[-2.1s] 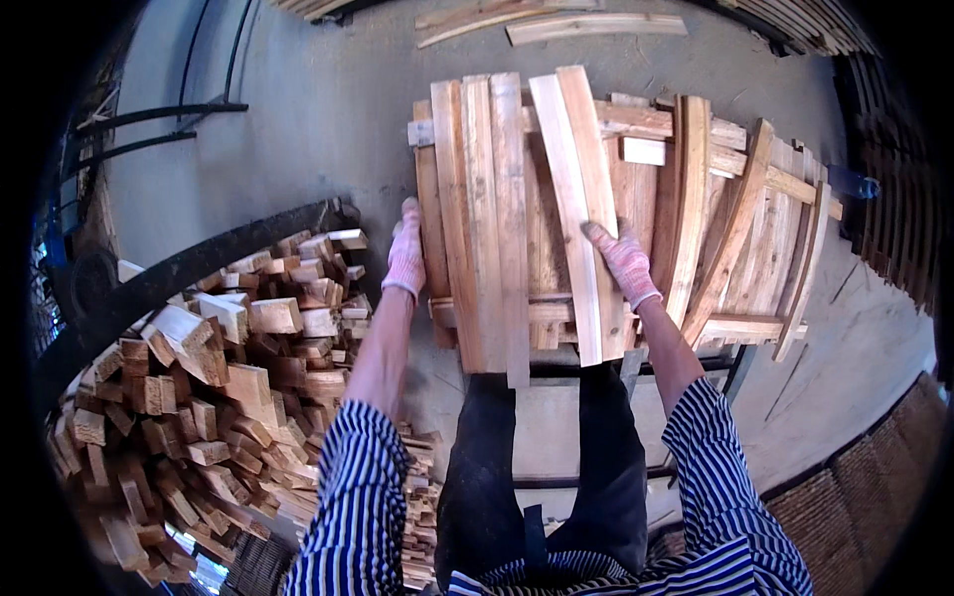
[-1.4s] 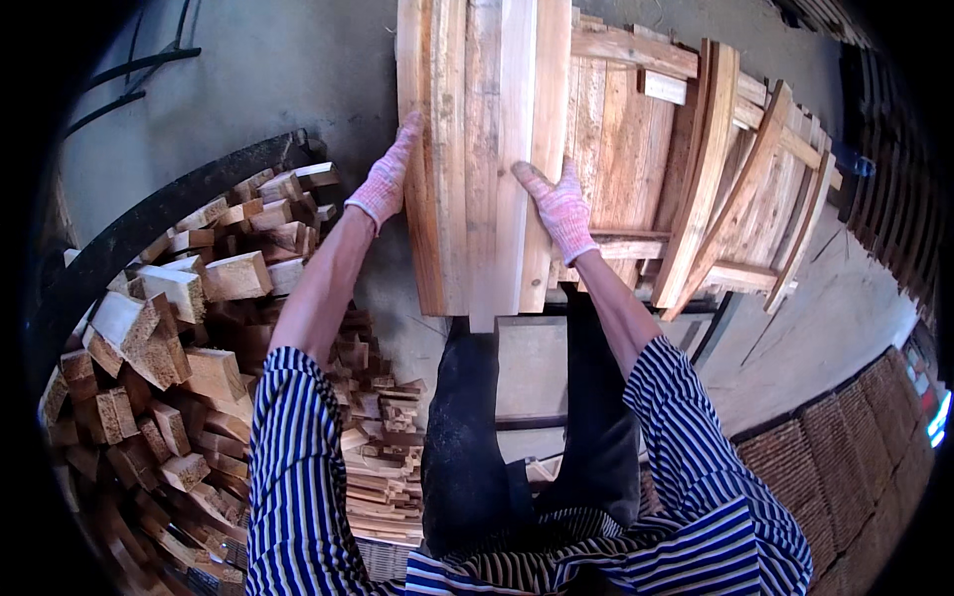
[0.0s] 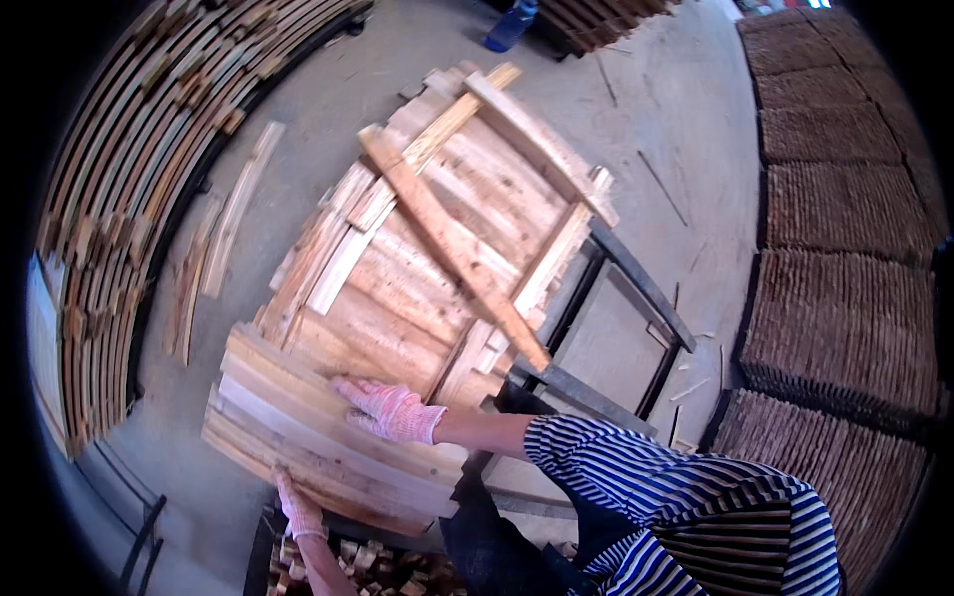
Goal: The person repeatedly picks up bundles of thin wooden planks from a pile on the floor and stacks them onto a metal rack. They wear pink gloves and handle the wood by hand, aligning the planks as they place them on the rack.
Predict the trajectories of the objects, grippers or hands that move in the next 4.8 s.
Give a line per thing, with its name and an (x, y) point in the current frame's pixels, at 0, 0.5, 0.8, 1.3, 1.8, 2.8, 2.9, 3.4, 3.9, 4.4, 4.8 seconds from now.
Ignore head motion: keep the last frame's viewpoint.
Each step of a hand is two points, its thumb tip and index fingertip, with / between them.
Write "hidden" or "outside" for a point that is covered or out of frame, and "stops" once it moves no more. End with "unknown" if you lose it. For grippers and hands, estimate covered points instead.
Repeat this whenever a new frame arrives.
narrow pale wooden plank: (546, 142) (552, 150) (461, 222) (354, 382) stops
left hand: (277, 472)/(286, 460) (275, 479)/(277, 470) (275, 475)/(277, 474) (288, 426)/(268, 458) (445, 570)/(413, 557) unknown
right hand: (359, 404)/(340, 364) (536, 170)/(535, 136) (476, 253)/(466, 205) (386, 394)/(364, 358) outside unknown

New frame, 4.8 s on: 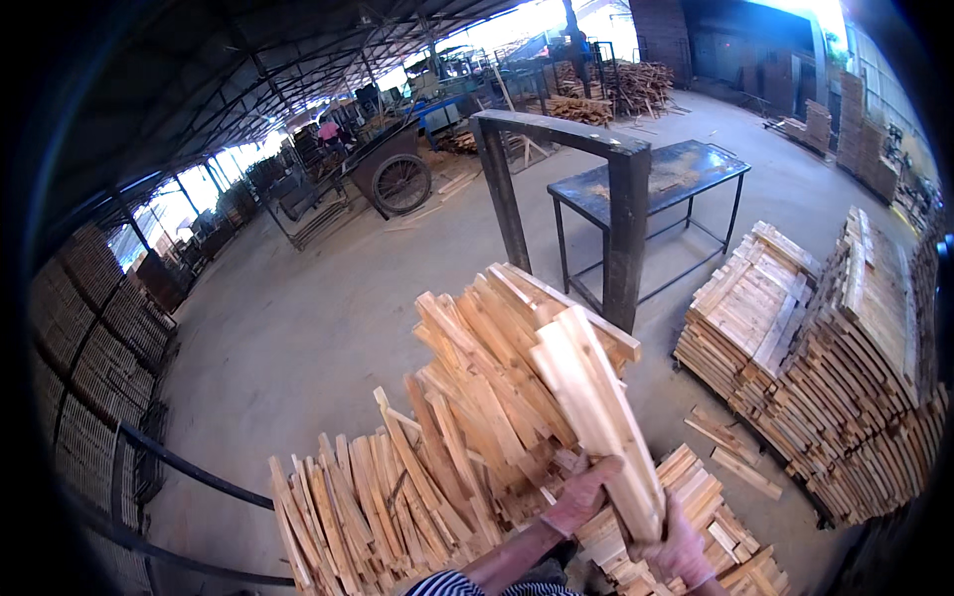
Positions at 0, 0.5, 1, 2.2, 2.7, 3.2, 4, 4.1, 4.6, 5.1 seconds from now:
reddish-brown wooden plank: (710, 585) (710, 585) (710, 585) (710, 585) (710, 585) (710, 585) (710, 585) (710, 585) (710, 585) outside
bundle of wooden planks: (599, 417) (660, 486) (683, 472) (666, 524) (644, 518) (670, 527) (669, 525) (679, 528) (712, 547) (707, 539)
left hand: (616, 465)/(613, 447) (665, 529)/(671, 508) (670, 491)/(665, 482) (660, 516)/(651, 523) (645, 506)/(640, 509) (658, 517)/(650, 519) (670, 502)/(667, 514) (676, 512)/(670, 524) (646, 549)/(673, 515) (658, 549)/(682, 519)
right hand: (626, 544)/(660, 485) (658, 531)/(692, 497) (664, 513)/(686, 501) (659, 537)/(670, 531) (663, 544)/(678, 540) (655, 535)/(669, 533) (665, 549)/(683, 544) (668, 548)/(688, 542) (680, 552)/(694, 548) outside

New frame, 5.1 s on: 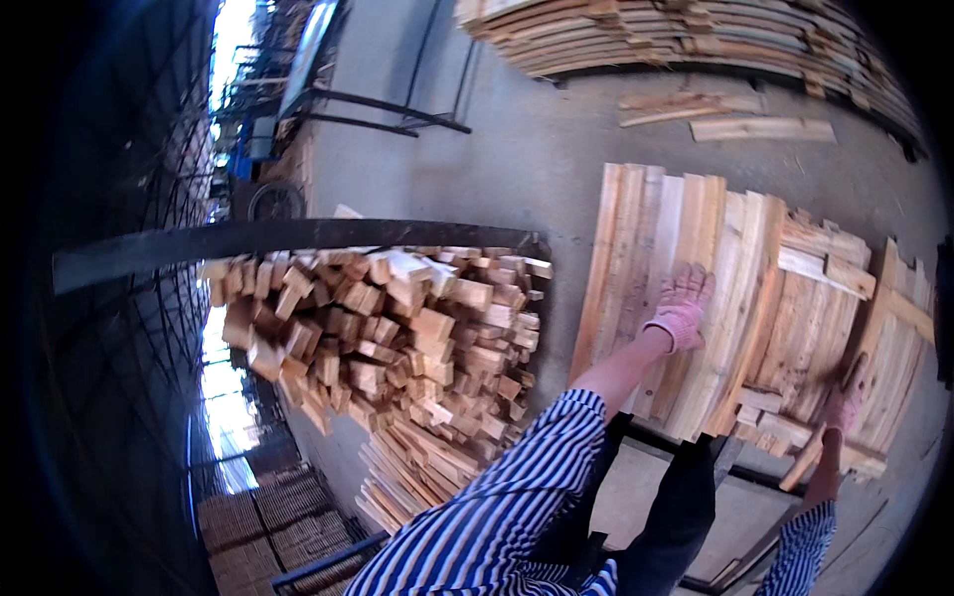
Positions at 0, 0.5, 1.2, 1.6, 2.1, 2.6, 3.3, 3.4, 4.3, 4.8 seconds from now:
bundle of wooden planks: hidden (268, 295) (244, 270) (227, 300) (229, 336) (264, 362) (501, 335) (579, 376) (667, 318) (713, 315)
left hand: (702, 342)/(709, 271) (578, 454)/(571, 394) (259, 266)/(280, 289) (229, 316)/(261, 294) (232, 384)/(263, 362) (269, 389)/(303, 355) (560, 431)/(573, 391) (595, 411)/(606, 381) (645, 288)/(657, 283) (700, 286)/(705, 288)
right hand: (844, 380)/(867, 352) (702, 385)/(743, 338) (234, 245)/(275, 244) (192, 301)/(230, 293) (227, 382)/(272, 363) (300, 507)/(308, 395) (542, 458)/(557, 324) (611, 416)/(632, 318) (756, 345)/(774, 320) (724, 335)/(745, 312)

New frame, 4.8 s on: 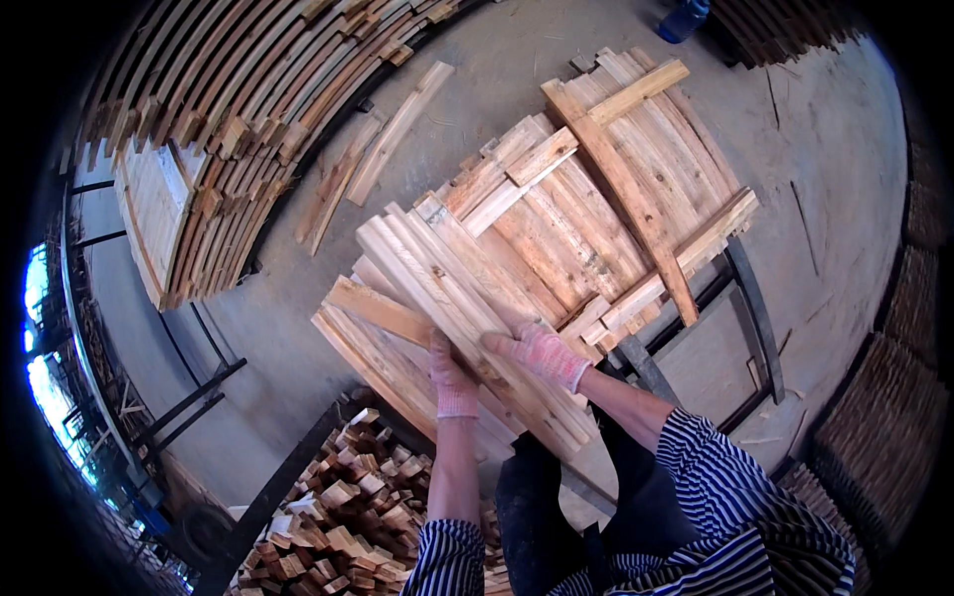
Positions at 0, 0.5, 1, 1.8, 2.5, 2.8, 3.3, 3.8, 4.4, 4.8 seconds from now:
reddish-brown wooden plank: (628, 194) (628, 194) (628, 194) (628, 194) (631, 190) (516, 229) (380, 277) (419, 243) stops
bundle of wooden planks: (470, 328) (456, 340) (483, 309) (521, 249) (542, 272) (542, 272) hidden hidden hidden hidden
left hand: (433, 328)/(450, 311) (449, 335)/(448, 326) (479, 304)/(482, 298) (523, 264)/(496, 253) (547, 287)/(483, 244) (525, 428)/(529, 429) (492, 452)/(496, 424) (484, 479)/(507, 473) outside outside
right hand: (485, 338)/(490, 294) (523, 318)/(522, 269) (491, 337)/(505, 289) (531, 300)/(531, 241) (631, 218)/(627, 172) (572, 273)/(542, 240) (416, 280)/(381, 285) (502, 391)/(461, 362) outside outside

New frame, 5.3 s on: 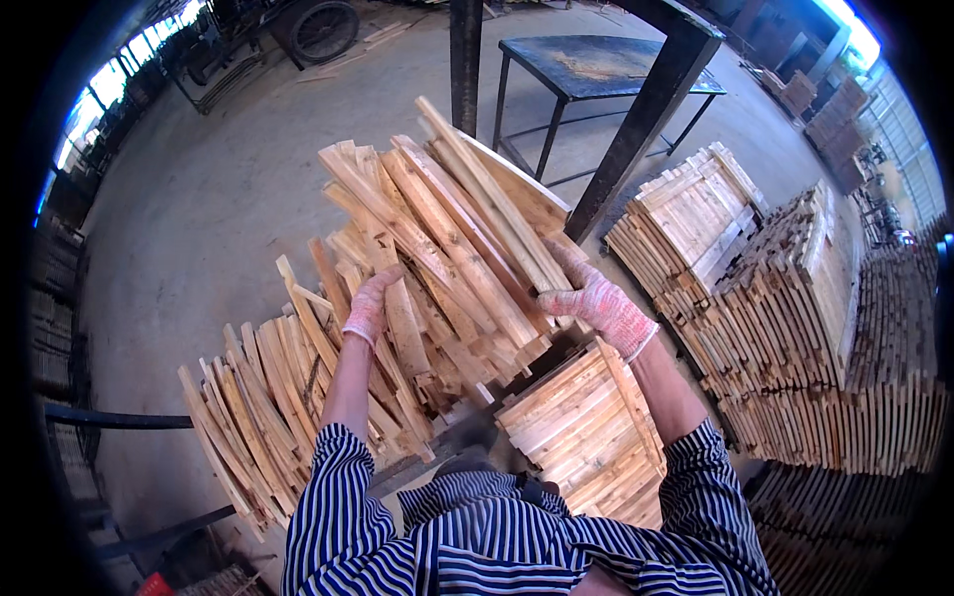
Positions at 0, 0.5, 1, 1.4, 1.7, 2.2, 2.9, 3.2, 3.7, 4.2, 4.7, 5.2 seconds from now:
bundle of wooden planks: (495, 201) (436, 228) (437, 244) (447, 256) (504, 326) (549, 302) (647, 408) (663, 421) (609, 448) stops
left hand: (400, 266)/(403, 267) (451, 258)/(428, 251) (453, 271)/(454, 263) (459, 278)/(462, 275) (495, 378)/(506, 365) (540, 414)/(537, 373) (617, 433)/(625, 415) (641, 415)/(634, 407) (619, 421)/(606, 420) (615, 410)/(603, 414) stops
right hand: (541, 301)/(546, 236) (496, 338)/(500, 281) (493, 340)/(521, 278) (499, 348)/(529, 292) (537, 401)/(536, 363) (585, 435)/(619, 383) (622, 440)/(636, 431) (630, 447)/(634, 451) (638, 490)/(646, 495) (635, 476)/(654, 477) (629, 473)/(643, 467) (620, 473)/(641, 464)

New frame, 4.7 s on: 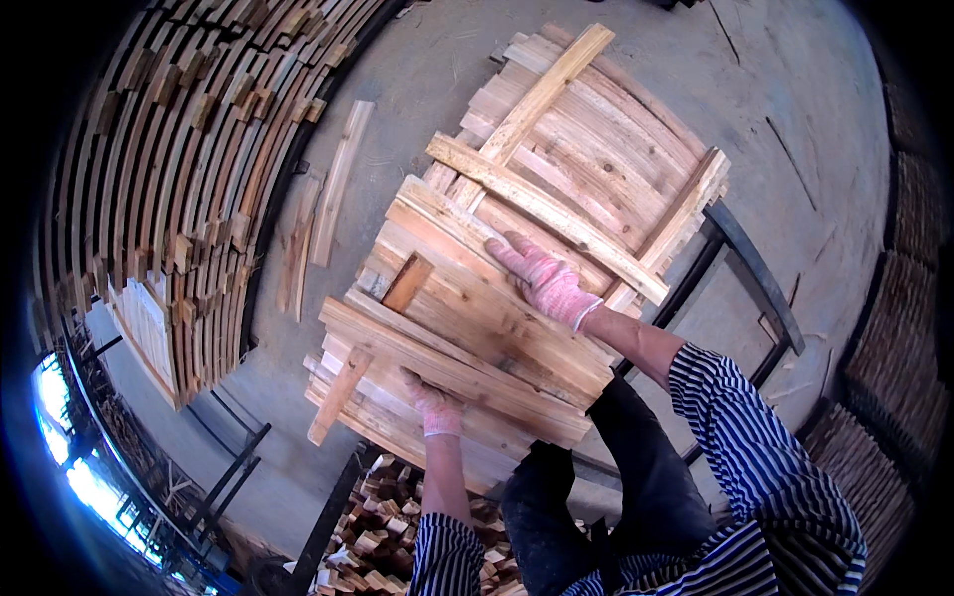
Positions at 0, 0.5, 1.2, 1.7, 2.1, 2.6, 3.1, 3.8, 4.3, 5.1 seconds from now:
reddish-brown wooden plank: (362, 355) (362, 355) (362, 355) (362, 355) (362, 355) (362, 355) (362, 355) (363, 340) (368, 315) (368, 315)
bundle of wooden planks: (455, 370) (462, 368) (501, 364) (501, 332) (534, 329) (526, 325) (548, 203) (542, 228) (507, 343) hidden
left hand: (396, 365)/(420, 343) (394, 362)/(416, 342) (410, 338)/(437, 309) (435, 318)/(460, 297) (464, 298)/(492, 288) (457, 276)/(481, 276) (471, 308)/(413, 295) (414, 313)/(363, 297) (488, 560)/(457, 548) outside
right hand: (512, 276)/(490, 243) (517, 291)/(485, 257) (508, 351)/(498, 308) (542, 279)/(523, 249) (517, 344)/(510, 287) (548, 261)/(533, 235) (559, 224)/(555, 175) (569, 225)/(556, 200) (472, 456)/(443, 420) outside

